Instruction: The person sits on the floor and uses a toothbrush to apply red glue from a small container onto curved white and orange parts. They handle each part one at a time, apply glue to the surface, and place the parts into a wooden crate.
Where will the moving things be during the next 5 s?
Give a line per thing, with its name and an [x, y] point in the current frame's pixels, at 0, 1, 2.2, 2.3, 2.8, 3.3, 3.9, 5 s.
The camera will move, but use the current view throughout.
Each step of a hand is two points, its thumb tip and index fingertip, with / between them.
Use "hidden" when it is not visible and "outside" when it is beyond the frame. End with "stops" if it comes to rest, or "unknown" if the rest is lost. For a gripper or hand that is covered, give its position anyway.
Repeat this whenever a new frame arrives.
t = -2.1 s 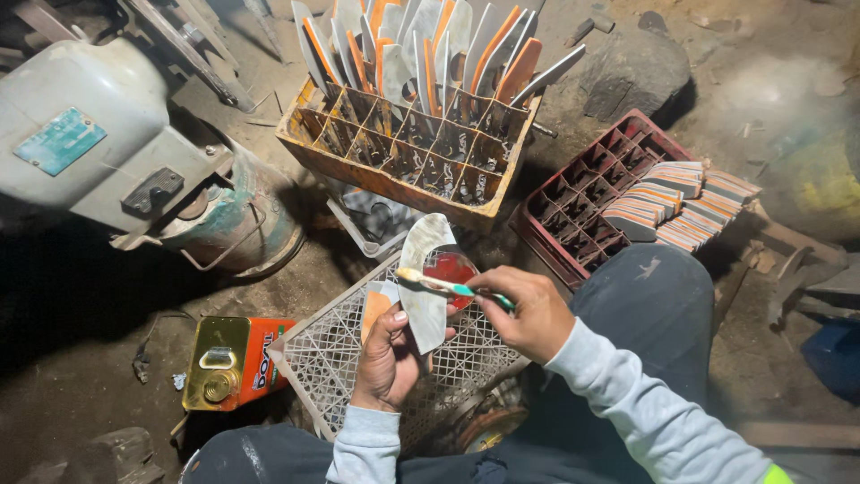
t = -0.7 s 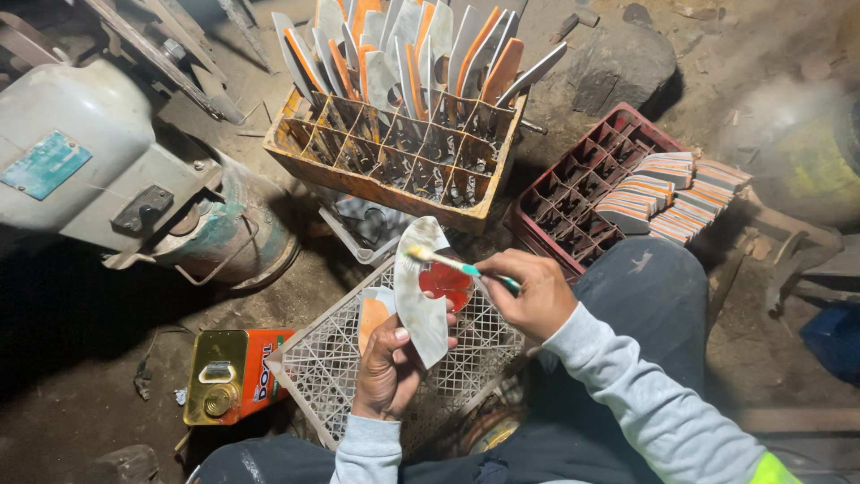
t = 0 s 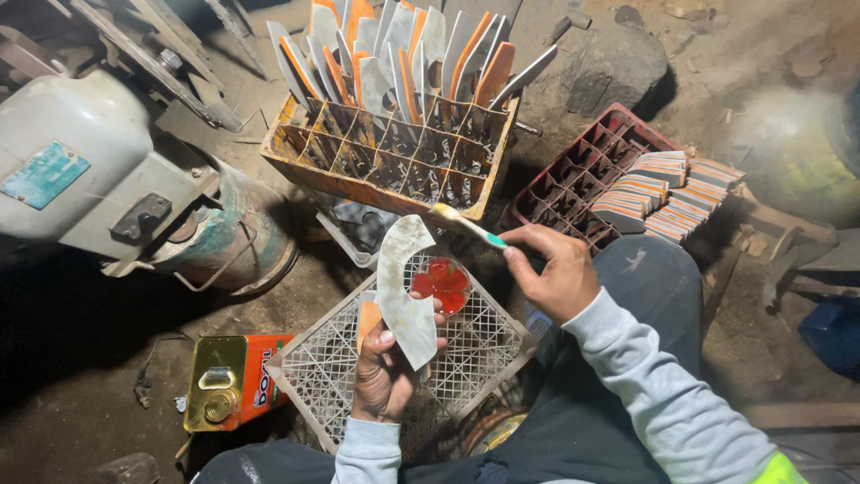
white and green toothbrush: [489, 238] [485, 249] [501, 229] [482, 246] [477, 279] [523, 226] [491, 237] [498, 237]
left hand: [392, 334]/[417, 295] [387, 332]/[412, 291] [389, 338]/[422, 300] [390, 336]/[427, 301] [388, 327]/[420, 297] [369, 342]/[402, 294] [381, 352]/[410, 302] [382, 353]/[413, 305]
right hand: [503, 259]/[498, 245] [500, 263]/[493, 250] [521, 247]/[515, 234] [509, 257]/[502, 244] [514, 289]/[488, 275] [549, 241]/[535, 229] [525, 253]/[507, 234] [538, 252]/[512, 233]

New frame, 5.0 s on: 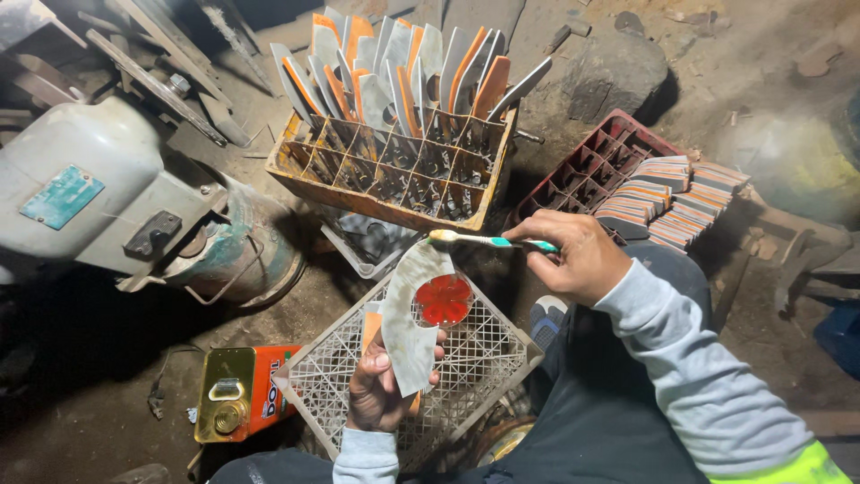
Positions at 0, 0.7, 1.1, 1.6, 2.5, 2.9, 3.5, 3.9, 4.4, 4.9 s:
white and green toothbrush: [496, 242] [550, 182] [486, 322] [492, 118] [440, 86] [434, 96] [452, 253] [473, 298] stops
curved off-white part: [398, 312] [445, 317] [462, 342] [458, 132] [427, 103] [425, 107] [431, 113] stops
curved orange part: [371, 335] [371, 335] [371, 335] [371, 335] [371, 335] [367, 359] [374, 362] [382, 366] [421, 383] [434, 370]
curved bluish-white part: hidden [388, 315] [388, 315] [388, 315] [388, 315] [388, 315] [389, 327] [399, 334] [412, 380] [408, 355]
left hand: [386, 357]/[416, 310] [394, 367]/[422, 335] [427, 346]/[440, 326] [324, 239]/[337, 220] [390, 326]/[389, 295] [384, 331]/[381, 301] [388, 375]/[358, 366] [380, 380]/[380, 381] [406, 377]/[384, 379] [453, 385]/[417, 384]
right hand: [535, 256]/[509, 238] [547, 234]/[527, 219] [505, 371]/[481, 343] [463, 178]/[456, 164] [408, 122]/[416, 105] [409, 132]/[418, 112] [461, 274]/[459, 250] [497, 305]/[494, 286] stops

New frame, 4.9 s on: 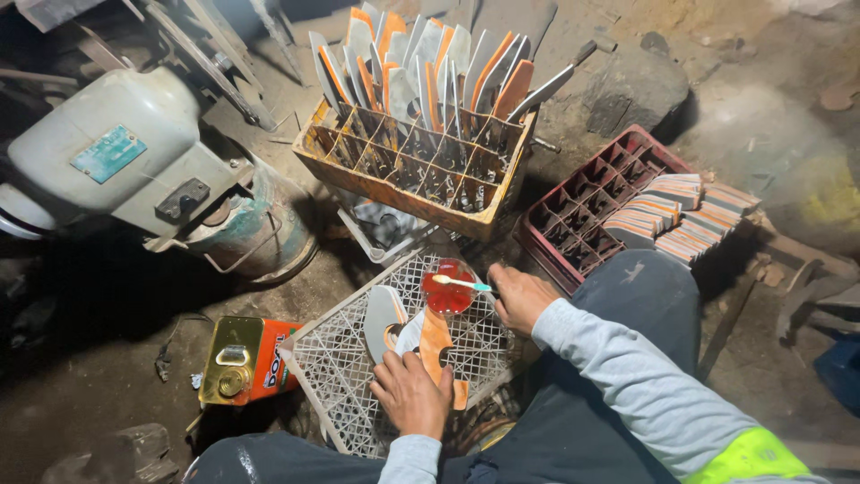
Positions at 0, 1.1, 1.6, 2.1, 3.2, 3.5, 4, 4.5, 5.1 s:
white and green toothbrush: [478, 286] [474, 287] [474, 282] [449, 245] [463, 228] [473, 218] [457, 251] [460, 248] [428, 266]
curved orange part: [433, 355] [356, 277] [343, 260] [364, 256] [370, 259] [375, 260] [375, 259] [378, 259] [387, 258]
left hand: [449, 372]/[415, 367] [335, 272]/[352, 256] [303, 252]/[335, 252] [336, 253]/[352, 255] [340, 257]/[357, 260] [345, 256]/[364, 258] [344, 255]/[364, 258] [351, 259]/[370, 260] [358, 259]/[379, 260]
right hand: [495, 302]/[495, 280] [492, 294]/[483, 276] [499, 280]/[492, 278] [477, 255]/[474, 243] [483, 240]/[480, 226] [491, 233]/[486, 219] [481, 254]/[475, 240] [479, 256]/[472, 244] [452, 271]/[447, 260]

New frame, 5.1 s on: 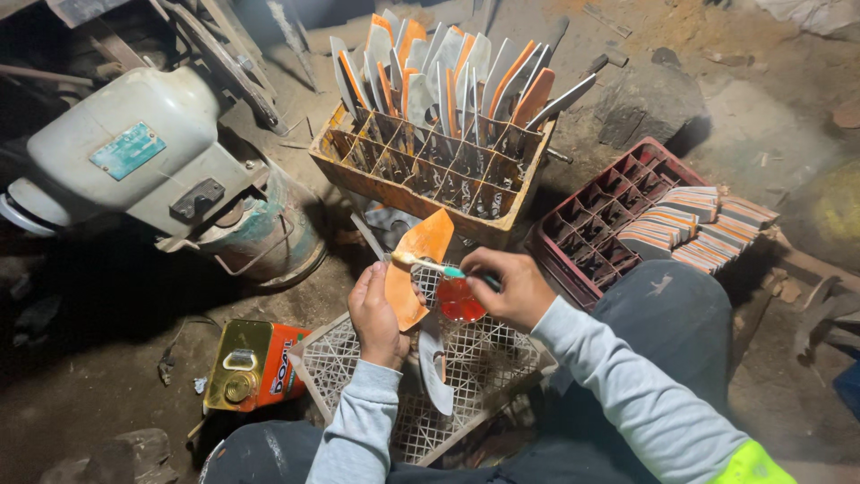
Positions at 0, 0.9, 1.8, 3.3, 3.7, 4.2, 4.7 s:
white and green toothbrush: [450, 272] [492, 295] [496, 286] [494, 244] [479, 254] [493, 244] [513, 210]
curved orange part: [403, 263] [367, 262] [400, 278] [408, 271] stops
left hand: [378, 263]/[399, 264] [340, 267]/[346, 263] [378, 274]/[385, 271] [387, 279]/[388, 271] [381, 278]/[384, 271] stops
right hand: [475, 277]/[469, 265] [505, 297]/[505, 289] [528, 300]/[523, 289] [512, 260]/[510, 248] [495, 267]/[493, 252] [510, 256]/[508, 242] [528, 231]/[526, 224]

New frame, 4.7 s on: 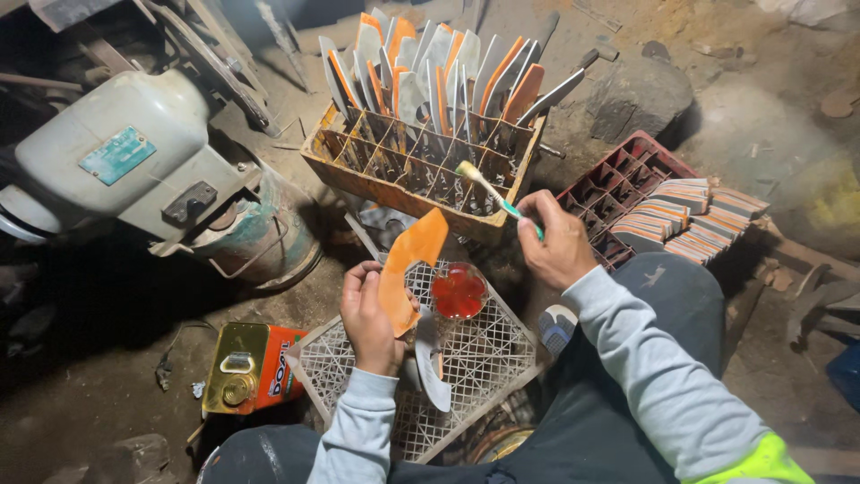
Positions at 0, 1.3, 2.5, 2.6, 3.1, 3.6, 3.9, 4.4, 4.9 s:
white and green toothbrush: [505, 204] [497, 281] [494, 275] [501, 259] [482, 285] [498, 267] [489, 260] [471, 289] [514, 241]
curved orange part: [398, 265] [389, 249] [437, 281] [438, 285] [440, 288] [442, 292] [445, 296] [445, 290] [445, 287]
left hand: [374, 272]/[377, 265] [383, 305]/[371, 271] [397, 321]/[405, 298] [397, 322]/[405, 301] [398, 331]/[406, 304] [402, 336]/[408, 307] [406, 351]/[410, 307] [401, 339]/[413, 304] [403, 338]/[411, 303]
right hand: [520, 225]/[518, 218] [509, 298]/[511, 277] [516, 279]/[512, 266] [517, 276]/[513, 262] [514, 286]/[504, 273] [525, 277]/[516, 262] [513, 284]/[502, 265] [501, 290]/[493, 275] [532, 252]/[527, 241]

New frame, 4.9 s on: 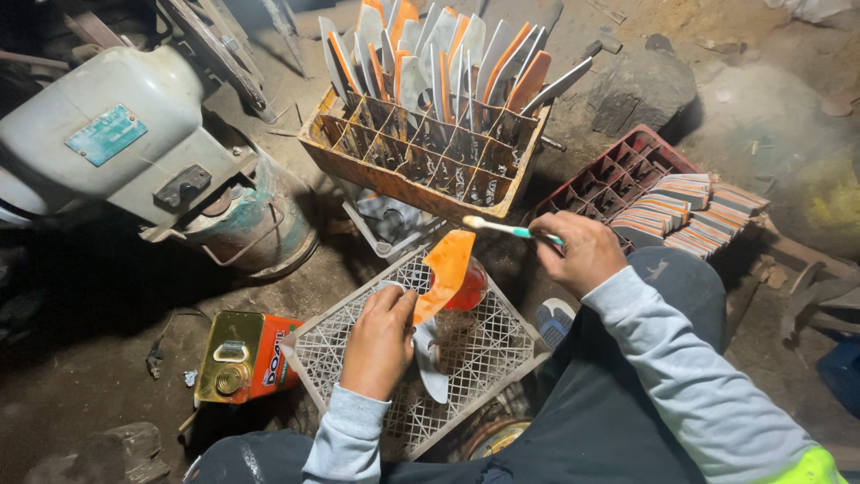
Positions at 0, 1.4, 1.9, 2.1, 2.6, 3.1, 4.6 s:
white and green toothbrush: [517, 231] [477, 282] [483, 288] [495, 271] [539, 201] [532, 210] [481, 278]
curved orange part: [446, 277] [449, 287] [440, 265] [437, 263] [453, 263] [438, 253] [405, 261]
left hand: [403, 329]/[411, 293] [413, 317]/[416, 304] [416, 319]/[413, 285] [419, 319]/[413, 285] [421, 318]/[421, 283] [435, 318]/[425, 279] [442, 316]/[445, 271]
right hand: [535, 243]/[531, 231] [512, 292]/[487, 272] [514, 289]/[502, 275] [521, 289]/[510, 273] [558, 228]/[551, 210] [556, 228]/[553, 213] [460, 336]/[465, 277]

